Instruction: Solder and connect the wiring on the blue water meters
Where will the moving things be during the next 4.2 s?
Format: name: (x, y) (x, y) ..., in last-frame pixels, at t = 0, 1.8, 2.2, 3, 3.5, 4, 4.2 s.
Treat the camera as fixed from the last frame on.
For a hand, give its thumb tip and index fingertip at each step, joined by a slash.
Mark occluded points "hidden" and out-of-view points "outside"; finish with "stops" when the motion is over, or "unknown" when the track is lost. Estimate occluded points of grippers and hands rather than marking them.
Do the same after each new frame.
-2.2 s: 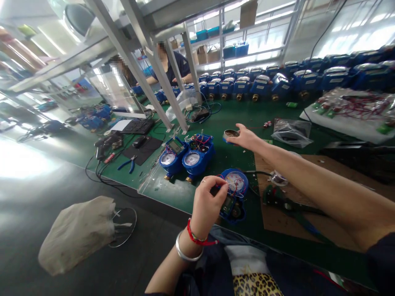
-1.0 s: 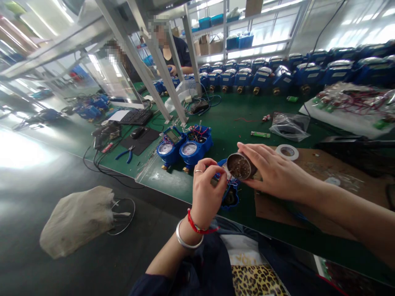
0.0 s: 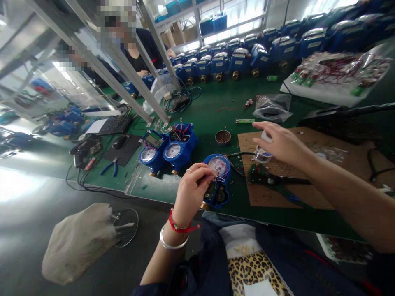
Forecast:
black soldering iron: hidden (356, 163) (355, 162) (328, 173) (307, 181) (298, 184) (297, 183)
right hand: (256, 138)/(253, 124) (316, 159)/(324, 153) (312, 158)/(322, 154) unknown

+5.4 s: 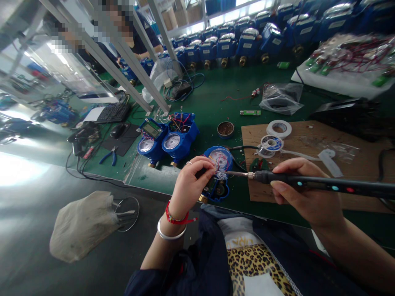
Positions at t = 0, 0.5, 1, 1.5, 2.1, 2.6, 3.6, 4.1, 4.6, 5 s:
black soldering iron: (305, 183) (307, 182) (307, 183) (309, 182) (306, 183) (305, 184) (326, 178) (334, 184) (312, 187) (310, 187)
right hand: (270, 182)/(276, 174) (270, 182)/(276, 174) (271, 183)/(276, 175) (271, 183)/(279, 174) (270, 183)/(276, 175) (270, 184)/(276, 175) (293, 177)/(302, 167) (300, 178)/(310, 172) (272, 185)/(278, 178) (271, 185)/(277, 178)

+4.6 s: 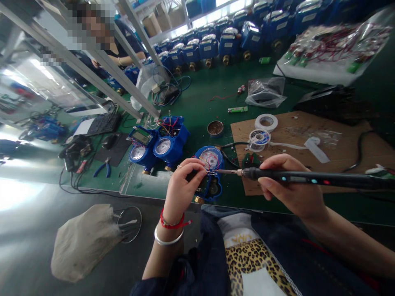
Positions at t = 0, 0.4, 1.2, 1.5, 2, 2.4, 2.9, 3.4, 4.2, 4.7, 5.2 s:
black soldering iron: (293, 177) (292, 177) (302, 173) (312, 171) (323, 158) (320, 155) (318, 151) (383, 120) outside (367, 87) hidden
left hand: (205, 171)/(206, 174) (205, 171)/(205, 174) (205, 171)/(206, 174) (205, 170)/(206, 174) (205, 171)/(206, 174) (204, 172)/(205, 174) (203, 177)/(205, 179) (203, 183)/(206, 186) (200, 176)/(202, 172) (203, 176)/(204, 177) (209, 173)/(212, 176)
right hand: (258, 179)/(263, 171) (257, 179)/(262, 172) (270, 175)/(276, 166) (277, 172)/(284, 162) (294, 161)/(308, 152) unknown

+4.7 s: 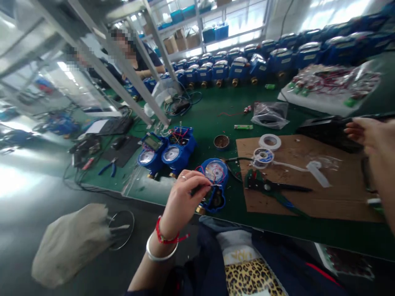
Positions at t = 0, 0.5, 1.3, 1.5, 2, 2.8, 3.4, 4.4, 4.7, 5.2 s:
black soldering iron: (361, 121) hidden hidden hidden hidden hidden hidden hidden hidden (392, 110)
blue water meter: (214, 183) (214, 183) (214, 183) (214, 183) (214, 183) (214, 183) (214, 183) (209, 185) (204, 185) (206, 182)
LCD circuit board with wires: (207, 196) (206, 195) (206, 195) (206, 195) (206, 197) (200, 191) (200, 191) (200, 191) (198, 193) (200, 195)
left hand: (208, 186)/(210, 186) (215, 183)/(217, 187) (212, 185)/(211, 186) (213, 185)/(212, 187) (214, 187)/(214, 190) (183, 189)/(184, 180) (176, 195)/(177, 188) (175, 193)/(177, 186) (196, 189)/(198, 184) (197, 187)/(201, 187)

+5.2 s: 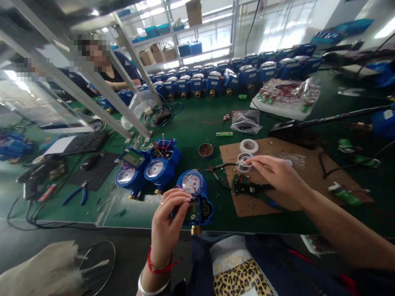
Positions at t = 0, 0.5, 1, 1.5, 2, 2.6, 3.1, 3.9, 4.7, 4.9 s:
green lighter: (225, 133) (225, 133) (225, 133) (225, 133) (221, 132) (223, 152) (227, 200) (228, 209) stops
green and black wire stripper: (251, 187) (255, 189) (280, 175) (273, 174) (280, 178) stops
left hand: (186, 204)/(190, 203) (189, 202)/(192, 201) (187, 204)/(188, 202) (189, 207)/(191, 204) (189, 205)/(191, 207) (196, 204)/(197, 208) (200, 207)/(202, 212) (197, 207)/(200, 211) (199, 211)/(201, 215) (198, 211)/(201, 215)
right hand: (254, 165)/(246, 165) (266, 196)/(258, 182) (275, 184)/(265, 173) (278, 170)/(266, 167) (220, 140)/(220, 135) (219, 152)/(216, 156) (224, 182)/(225, 210) (222, 212)/(222, 217) (211, 199)/(222, 218) (211, 202)/(221, 217)

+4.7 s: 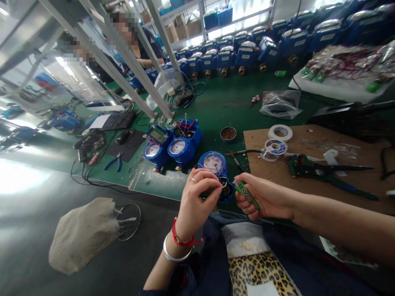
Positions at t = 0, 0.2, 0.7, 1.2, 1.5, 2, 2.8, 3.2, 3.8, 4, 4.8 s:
green lighter: (246, 195) (245, 193) (244, 192) (244, 193) (247, 195) (248, 196) (245, 179) (236, 169) (234, 166) (240, 166) (226, 164)
left hand: (221, 187)/(223, 191) (220, 188)/(223, 191) (218, 188)/(221, 190) (217, 189)/(220, 191) (216, 189)/(221, 191) (218, 189)/(221, 191) (217, 189)/(222, 191) (220, 191)/(224, 193) (220, 192)/(223, 195) (214, 189)/(214, 192) (209, 169)/(210, 169)
right hand: (233, 180)/(243, 198) (232, 182)/(242, 197) (232, 181)/(240, 197) (232, 181)/(240, 197) (232, 182)/(241, 198) (233, 184)/(243, 200) (229, 171)/(239, 186) (224, 184)/(240, 183) (226, 178)/(241, 182) (228, 176)/(233, 178) (215, 170)/(213, 169)

